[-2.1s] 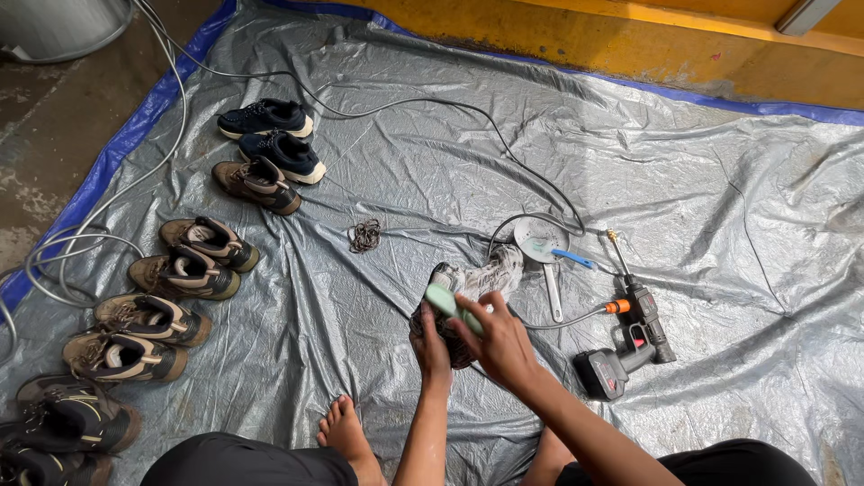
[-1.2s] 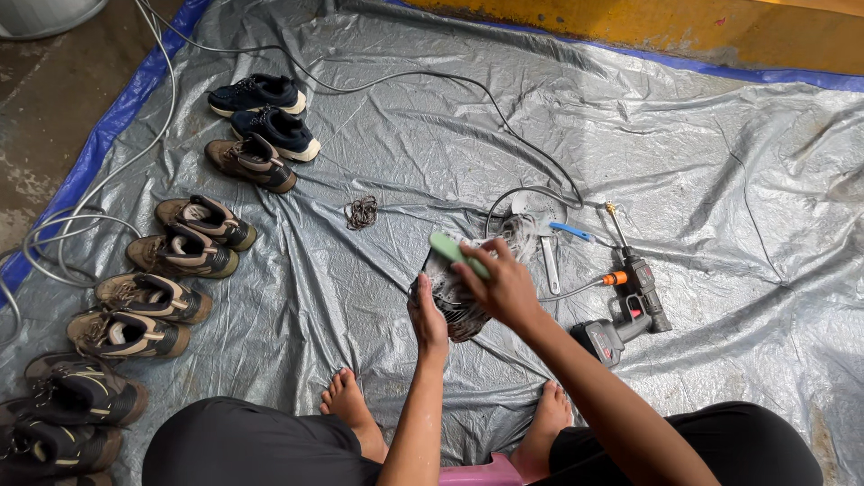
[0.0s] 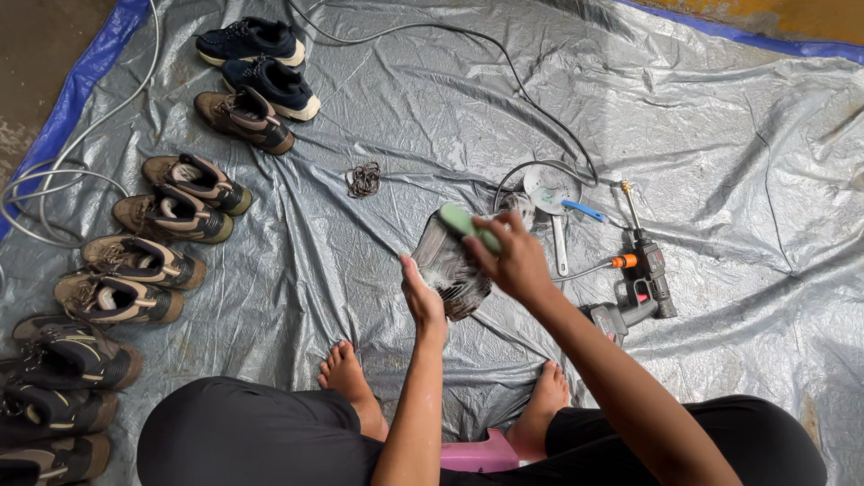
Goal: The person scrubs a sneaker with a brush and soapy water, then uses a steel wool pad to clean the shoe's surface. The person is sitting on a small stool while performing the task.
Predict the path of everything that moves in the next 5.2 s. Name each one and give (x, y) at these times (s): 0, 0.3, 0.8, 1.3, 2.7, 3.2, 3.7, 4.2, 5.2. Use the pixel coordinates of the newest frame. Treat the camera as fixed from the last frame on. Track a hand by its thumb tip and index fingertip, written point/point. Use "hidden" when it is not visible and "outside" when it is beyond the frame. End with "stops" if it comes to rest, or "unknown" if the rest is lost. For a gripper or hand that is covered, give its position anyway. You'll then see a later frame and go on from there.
soapy high-top sneaker: (456, 261) (464, 242) (460, 251) (463, 249) (460, 239) (462, 246) (463, 252) (469, 264) (464, 254)
green scrub brush: (470, 228) (441, 278) (486, 232) (497, 207) (445, 298) (477, 253) (505, 210) (467, 226) (489, 216)
left hand: (406, 260)/(411, 254) (407, 256)/(439, 259) (402, 258)/(405, 253) (402, 249)/(409, 246) (391, 253)/(413, 250) (392, 248)/(418, 255) (406, 245)/(428, 259) (420, 251)/(444, 263) (399, 251)/(438, 250)
right hand: (467, 241)/(474, 225) (450, 294)/(447, 272) (488, 246)/(492, 228) (495, 221)/(504, 204) (454, 314)/(452, 289) (478, 265)/(483, 250) (502, 221)/(512, 207) (466, 241)/(476, 225) (488, 230)/(498, 215)

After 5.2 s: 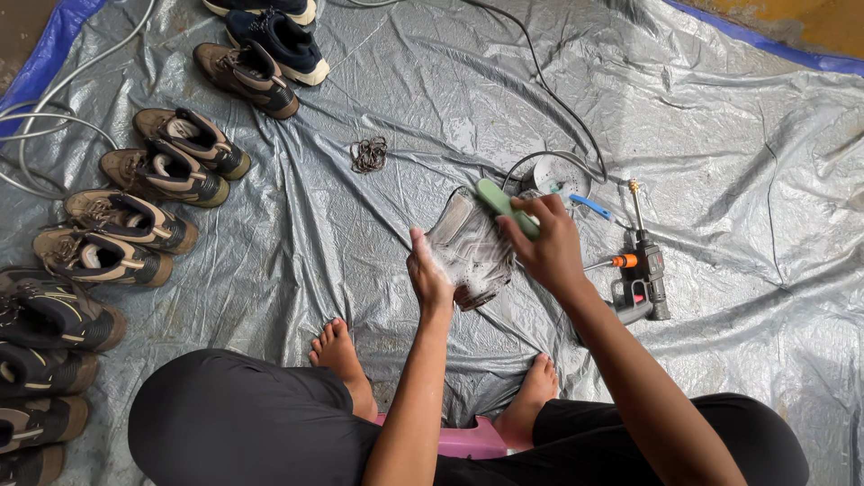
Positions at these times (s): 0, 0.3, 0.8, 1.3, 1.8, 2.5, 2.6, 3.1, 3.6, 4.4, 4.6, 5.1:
soapy high-top sneaker: (475, 243) (479, 230) (492, 230) (492, 217) (480, 224) (484, 216) (476, 216) (468, 209) (477, 214) (462, 239) (453, 261) (443, 271)
green scrub brush: (505, 207) (484, 262) (587, 215) (506, 263) (511, 238) (520, 213) (503, 229) (467, 269) (517, 196) (475, 240) (451, 288) (473, 264)
left hand: (409, 235)/(448, 237) (401, 241)/(429, 241) (411, 224)/(431, 236) (444, 223)/(450, 232) (436, 229)/(446, 236) (430, 219)/(447, 219) (433, 208)/(447, 212) (417, 223)/(423, 231) (421, 219)/(437, 221) (423, 228)/(425, 237) (413, 248)/(422, 262) (417, 271)/(427, 279)
right hand: (502, 221)/(514, 206) (486, 282)/(494, 260) (565, 197)/(570, 200) (502, 280)/(503, 245) (513, 251)/(509, 228) (522, 232)/(517, 211) (507, 246)/(502, 226) (478, 282)/(465, 262) (520, 212)/(514, 198) (477, 257)/(476, 240) (455, 297)/(450, 285) (473, 279)/(471, 264)

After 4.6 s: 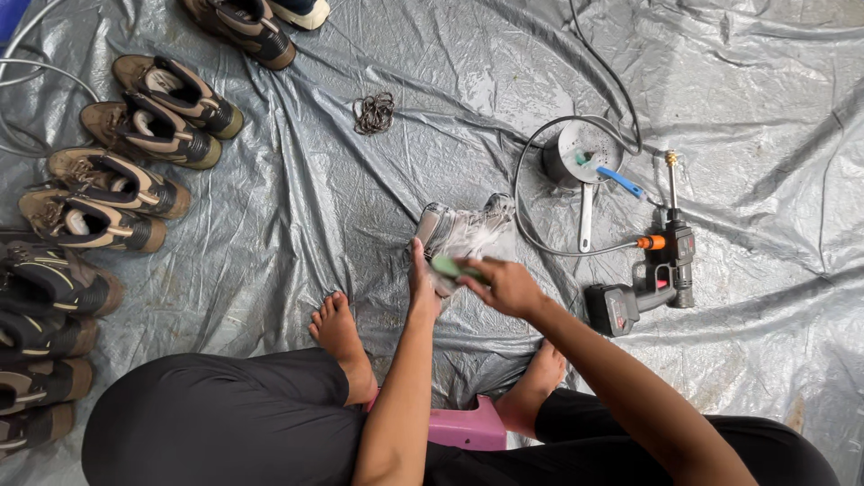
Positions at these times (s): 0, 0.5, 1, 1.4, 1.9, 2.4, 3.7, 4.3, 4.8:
soapy high-top sneaker: (462, 239) (451, 246) (458, 242) (454, 242) (452, 245) (456, 245) (491, 204) (496, 192) (463, 218)
green scrub brush: (458, 270) (483, 242) (440, 286) (437, 286) (495, 236) (482, 233) (490, 257) (529, 224) (484, 249)
left hand: (417, 226)/(428, 238) (422, 248)/(434, 253) (417, 242)/(423, 255) (412, 247)/(419, 260) (417, 244)/(417, 256) (431, 237)/(423, 246) (442, 245)/(445, 257) (487, 224)/(478, 238) (450, 237)/(447, 258)
right hand: (462, 280)/(457, 266) (483, 259)/(482, 242) (446, 300)/(440, 284) (443, 299)/(436, 281) (495, 250)/(493, 237) (481, 248)/(479, 233) (487, 271)/(488, 254) (501, 224)/(519, 234) (477, 262)/(483, 254)

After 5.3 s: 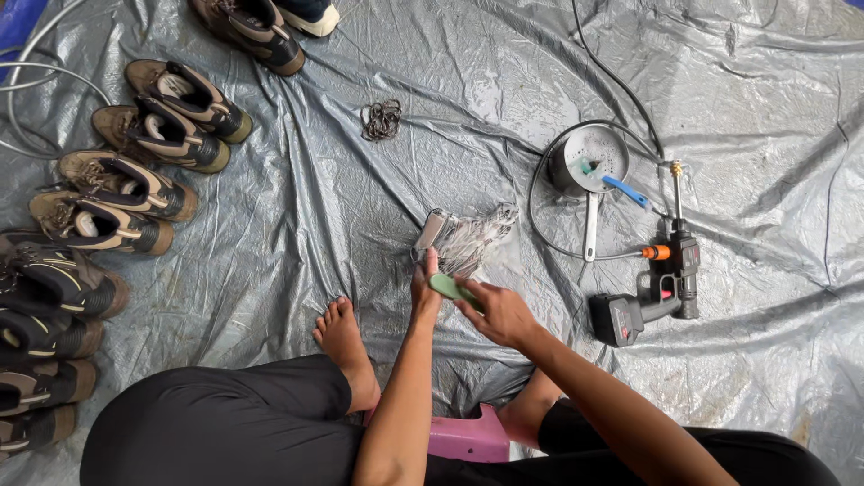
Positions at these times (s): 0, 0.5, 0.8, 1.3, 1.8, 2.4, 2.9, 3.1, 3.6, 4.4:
soapy high-top sneaker: (462, 240) (482, 219) (482, 217) (465, 245) (459, 237) (454, 239) (483, 257) stops
green scrub brush: (454, 290) (522, 242) (493, 254) (528, 223) (516, 205) (500, 218) (547, 233) (535, 239) (500, 259) (514, 248)
left hand: (436, 248)/(438, 266) (474, 248)/(468, 262) (483, 251)/(469, 254) (458, 273)/(438, 278) (457, 272)/(425, 271) (460, 271)/(430, 271) (477, 302)/(451, 282) (479, 305)/(454, 280) (465, 296)/(446, 281) (469, 305)/(445, 283)
right hand: (457, 303)/(453, 281) (515, 252)/(522, 238) (494, 269)/(495, 247) (523, 234)/(525, 217) (514, 216)/(513, 204) (495, 225)/(500, 219) (544, 242)/(547, 230) (535, 247)/(537, 232) (499, 272)/(497, 252) (515, 261)/(512, 242)

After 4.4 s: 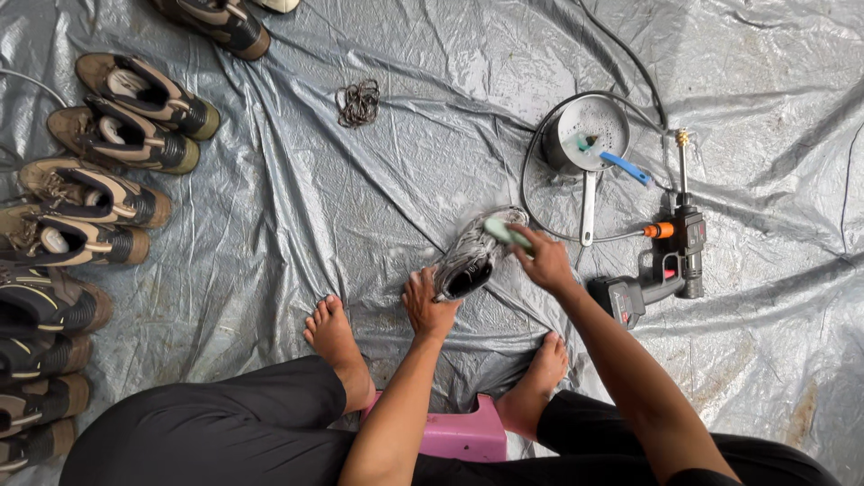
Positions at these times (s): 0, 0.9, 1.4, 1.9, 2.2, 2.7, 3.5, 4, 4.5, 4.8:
soapy high-top sneaker: (477, 255) (485, 261) (482, 258) (490, 258) (497, 249) (490, 247) (486, 240) (455, 225) (493, 221) (496, 225)
green scrub brush: (508, 234) (482, 263) (501, 249) (514, 238) (498, 257) (517, 243) (534, 222) (584, 152) (544, 176) (561, 164)
left hand: (462, 295)/(436, 274) (468, 297)/(451, 266) (468, 294)/(450, 269) (491, 297)/(461, 258) (475, 271)/(466, 260) (474, 269)/(460, 263) (463, 261)/(449, 255) (439, 247)/(430, 251) (452, 216)/(455, 214) (487, 236)/(465, 265)
right hand: (510, 248)/(505, 227) (493, 265)/(481, 257) (505, 258)/(500, 247) (508, 251)/(510, 232) (495, 273)/(497, 254) (509, 255)/(514, 239) (527, 233)/(539, 222) (575, 158)/(586, 159) (544, 196)/(537, 200) (555, 183)/(561, 185)

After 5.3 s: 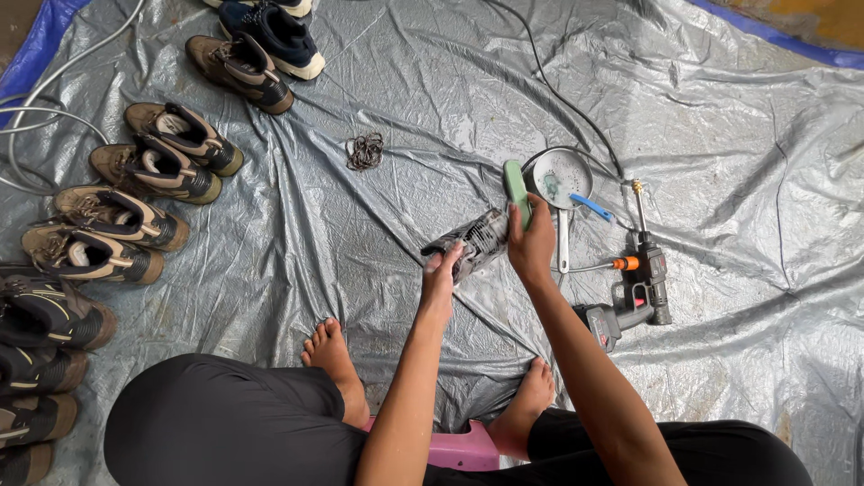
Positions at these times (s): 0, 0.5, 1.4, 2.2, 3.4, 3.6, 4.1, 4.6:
soapy high-top sneaker: (470, 243) (456, 245) (478, 229) (466, 226) (480, 240) (482, 237) (470, 238) (461, 233)
green scrub brush: (517, 192) (495, 232) (503, 223) (509, 225) (518, 210) (467, 258) (496, 221) (456, 266)
left hand: (458, 249)/(459, 254) (456, 241)/(446, 250) (484, 251)/(462, 216) (475, 251)/(452, 219) (483, 262)/(474, 231) (477, 263)/(469, 246) (476, 259)/(460, 229) (457, 263)/(442, 233)
right hand: (513, 205)/(528, 195) (491, 250)/(499, 227) (501, 245)/(506, 223) (507, 241)/(518, 221) (510, 224)/(511, 211) (474, 275)/(467, 257) (491, 237)/(492, 218) (462, 280)/(455, 267)

